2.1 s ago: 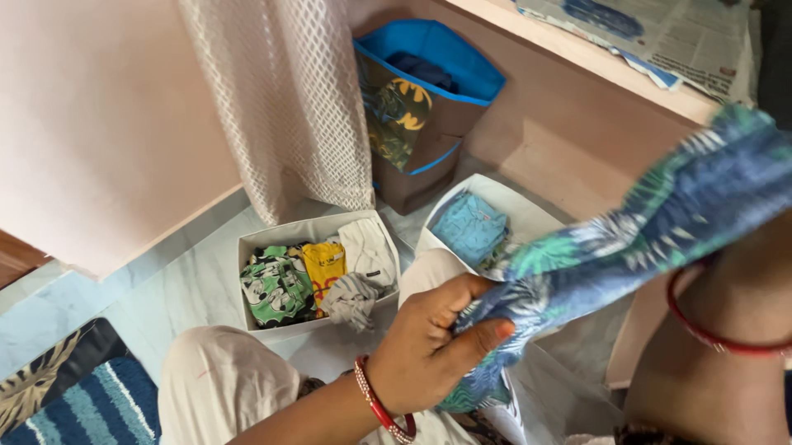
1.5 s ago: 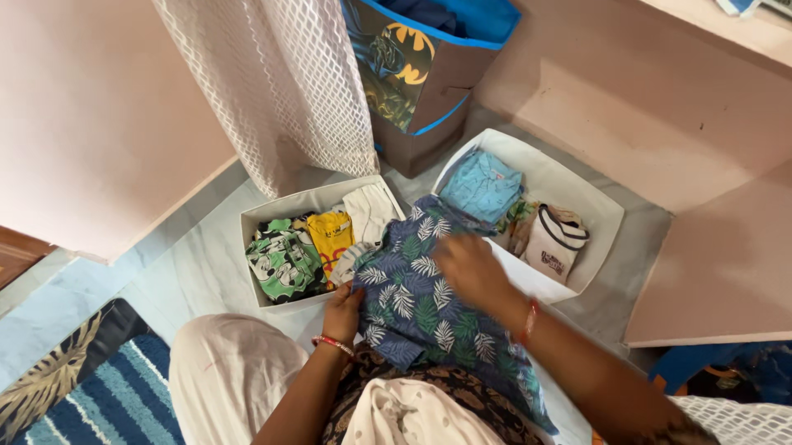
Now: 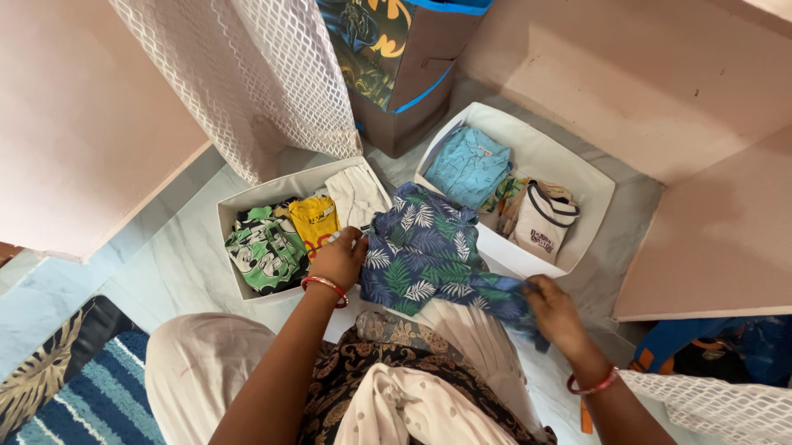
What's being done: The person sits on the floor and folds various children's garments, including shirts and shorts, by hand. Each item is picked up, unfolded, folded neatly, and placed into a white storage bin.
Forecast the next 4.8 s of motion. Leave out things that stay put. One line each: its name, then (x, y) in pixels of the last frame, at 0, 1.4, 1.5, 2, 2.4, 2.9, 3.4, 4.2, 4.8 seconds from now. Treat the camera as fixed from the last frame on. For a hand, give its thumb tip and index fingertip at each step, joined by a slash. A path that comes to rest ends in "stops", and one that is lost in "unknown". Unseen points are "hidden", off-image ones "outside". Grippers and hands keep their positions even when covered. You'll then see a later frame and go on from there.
blue leaf-print shirt: (427, 257) (431, 278) (430, 282) (416, 274) (413, 266) (412, 258) (420, 253) (425, 297) (431, 299)
left hand: (366, 240)/(358, 235) (352, 286)/(356, 275) (354, 298)/(359, 287) (361, 291)/(369, 287) (369, 296)/(368, 288) (371, 291)/(368, 282) (365, 298)/(363, 296) (402, 234)/(398, 230) (376, 280)/(376, 274)
right hand: (529, 295)/(526, 289) (569, 316)/(559, 314) (564, 320)/(556, 320) (442, 338)/(428, 309) (439, 292)/(421, 278) (413, 284)/(404, 268) (417, 316)/(406, 292) (419, 268)/(419, 226) (479, 278)/(482, 264)

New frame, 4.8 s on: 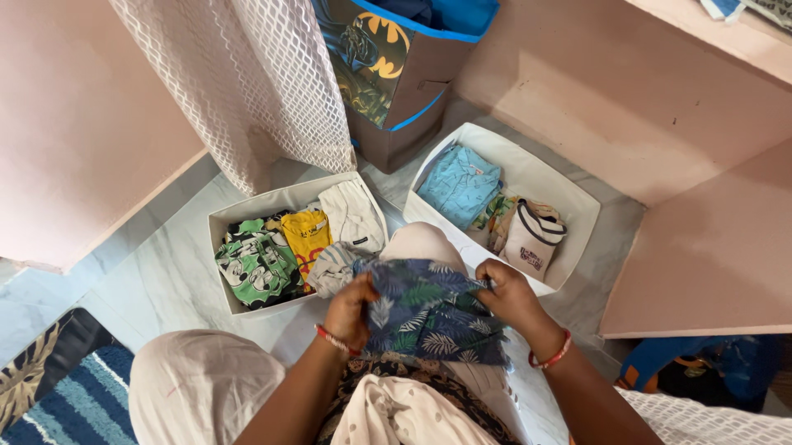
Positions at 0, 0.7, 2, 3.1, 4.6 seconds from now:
blue leaf-print shirt: (431, 311) (434, 308) (422, 302) (430, 313) (522, 224)
left hand: (376, 293)/(376, 286) (378, 295)/(386, 301) (353, 277)/(357, 289) (384, 320)/(375, 288) (353, 307)/(357, 302)
right hand: (477, 291)/(481, 277) (523, 306)/(517, 297) (512, 304)/(493, 316) (495, 277)/(499, 245) (555, 215)/(553, 192)

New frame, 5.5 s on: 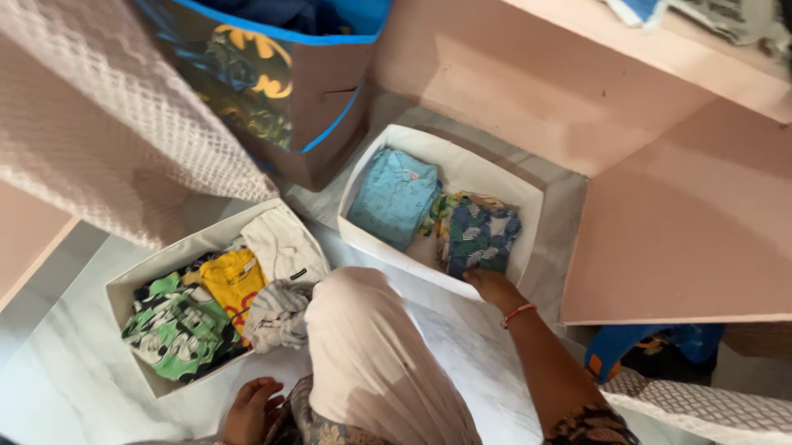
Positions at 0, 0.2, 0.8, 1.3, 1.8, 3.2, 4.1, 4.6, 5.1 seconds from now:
white and blue striped shirt: (278, 314) (278, 314) (278, 314) (289, 307) (201, 356) outside (394, 436) (429, 323) (401, 388)
left hand: (272, 383)/(272, 378) (291, 366)/(289, 362) (302, 340)/(287, 342) (295, 319)/(291, 319) (245, 313)/(242, 290) (136, 396)/(150, 389) outside (179, 304)/(199, 288) (291, 441)/(295, 438)
right hand: (464, 272)/(466, 275) (449, 265)/(448, 258) (387, 289)/(388, 274) (389, 285)/(386, 273) (339, 328)/(332, 304) (333, 399)/(323, 378) (552, 436)/(545, 427) (657, 200)/(664, 196) (575, 369)/(568, 361)

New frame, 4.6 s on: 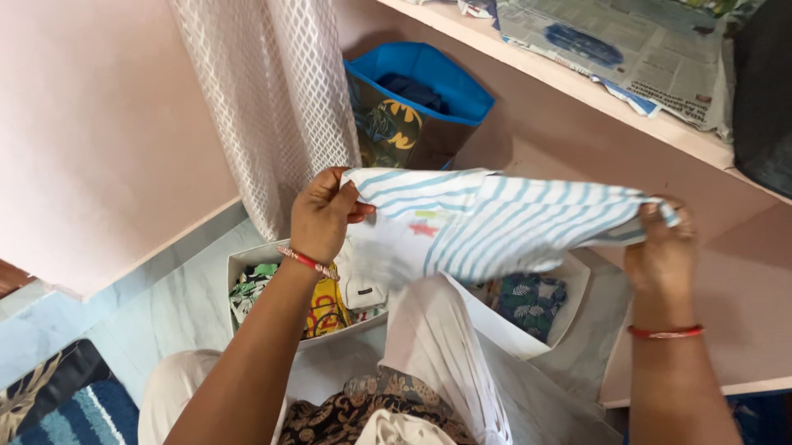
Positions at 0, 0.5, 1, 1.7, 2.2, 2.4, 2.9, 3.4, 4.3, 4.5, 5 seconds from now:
white and blue striped shirt: (489, 225) (445, 325) (443, 323) (430, 312) (417, 305) (424, 309) (423, 321) (431, 327) (418, 340) (412, 341) (423, 337)
left hand: (353, 186)/(362, 184) (357, 337)/(359, 339) (363, 315)/(357, 326) (364, 333)/(363, 340) (367, 330)/(373, 337) (374, 336)/(376, 336) (398, 271)/(385, 281) (375, 284)/(375, 276) (369, 317)/(378, 331) (368, 322)/(373, 321) (364, 326)/(368, 311)
right hand: (646, 208)/(651, 205) (583, 373)/(578, 366) (559, 344)/(557, 345) (525, 369)/(526, 348) (444, 328)/(431, 330) (463, 330)/(449, 329) (461, 293)/(449, 269) (503, 314)/(504, 301) (497, 350)/(483, 357) (487, 339)/(466, 355) (509, 328)/(510, 312)

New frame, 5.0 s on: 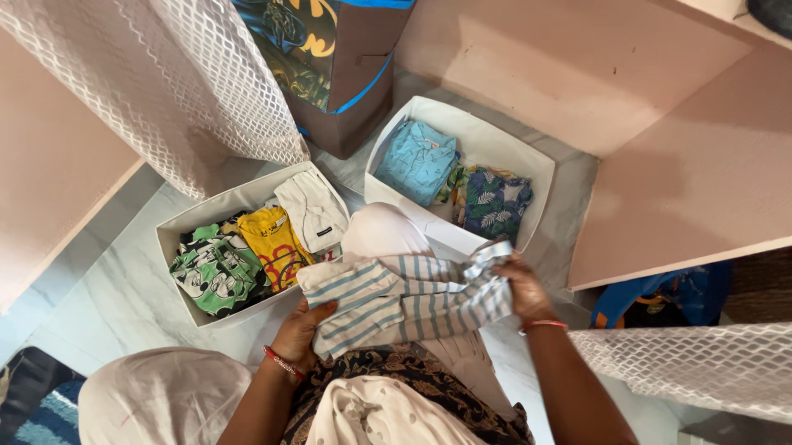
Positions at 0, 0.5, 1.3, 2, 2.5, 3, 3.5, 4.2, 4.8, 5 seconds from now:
white and blue striped shirt: (402, 300) (376, 300) (362, 319) (525, 126) (508, 203) stops
green Mickey Mouse shorts: (217, 273) (217, 273) (217, 273) (217, 273) (217, 273) (217, 273) (224, 259) (221, 253) (276, 216) (331, 198)
left hand: (335, 305)/(337, 286) (338, 305)/(352, 284) (321, 318)/(328, 292) (295, 314)/(307, 305) (298, 310)/(307, 306) (275, 276)/(274, 279) (263, 277)/(255, 284) (251, 276)/(228, 279) (312, 232)/(303, 230) (336, 207)/(329, 205)
right hand: (492, 270)/(491, 252) (405, 282)/(380, 256) (420, 301)/(399, 269) (540, 138)/(536, 116) (480, 257)/(487, 237) (398, 227)/(396, 209) (396, 224)/(393, 211) (416, 224)/(407, 209) stops

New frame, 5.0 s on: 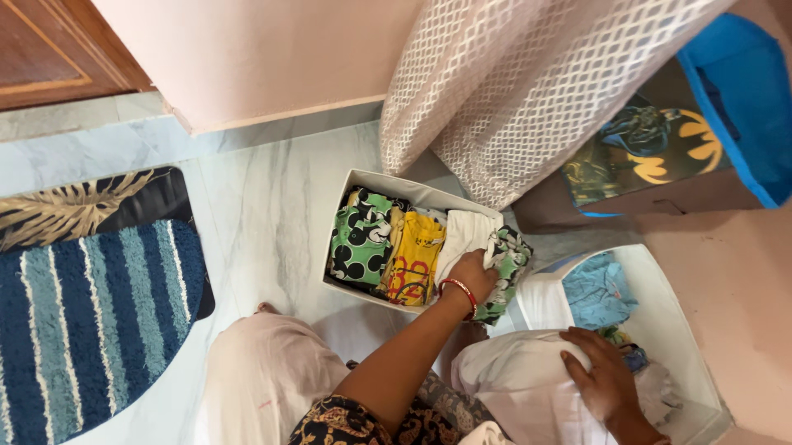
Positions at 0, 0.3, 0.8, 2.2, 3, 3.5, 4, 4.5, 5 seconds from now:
green Mickey Mouse shorts: (504, 269) (501, 262) (477, 324) (592, 306) stops
green Mickey Mouse shirt: (361, 240) (361, 240) (361, 240) (361, 240) (368, 241) (507, 301) (496, 388) (465, 361) (431, 361)
left hand: (491, 271)/(481, 260) (498, 290)/(484, 265) (515, 441)/(529, 401) (381, 281)/(365, 275) (367, 269)/(349, 265) (493, 294)/(487, 279) (470, 383)/(470, 355) (437, 367)/(446, 365) (412, 388)/(444, 370)
right hand: (568, 357)/(566, 336) (532, 341)/(545, 313) (532, 353)/(515, 338) (559, 359)/(561, 339) (571, 366)/(572, 350) (553, 362)/(568, 335) (541, 382)/(535, 364) outside/(469, 420) (472, 399)/(478, 368)

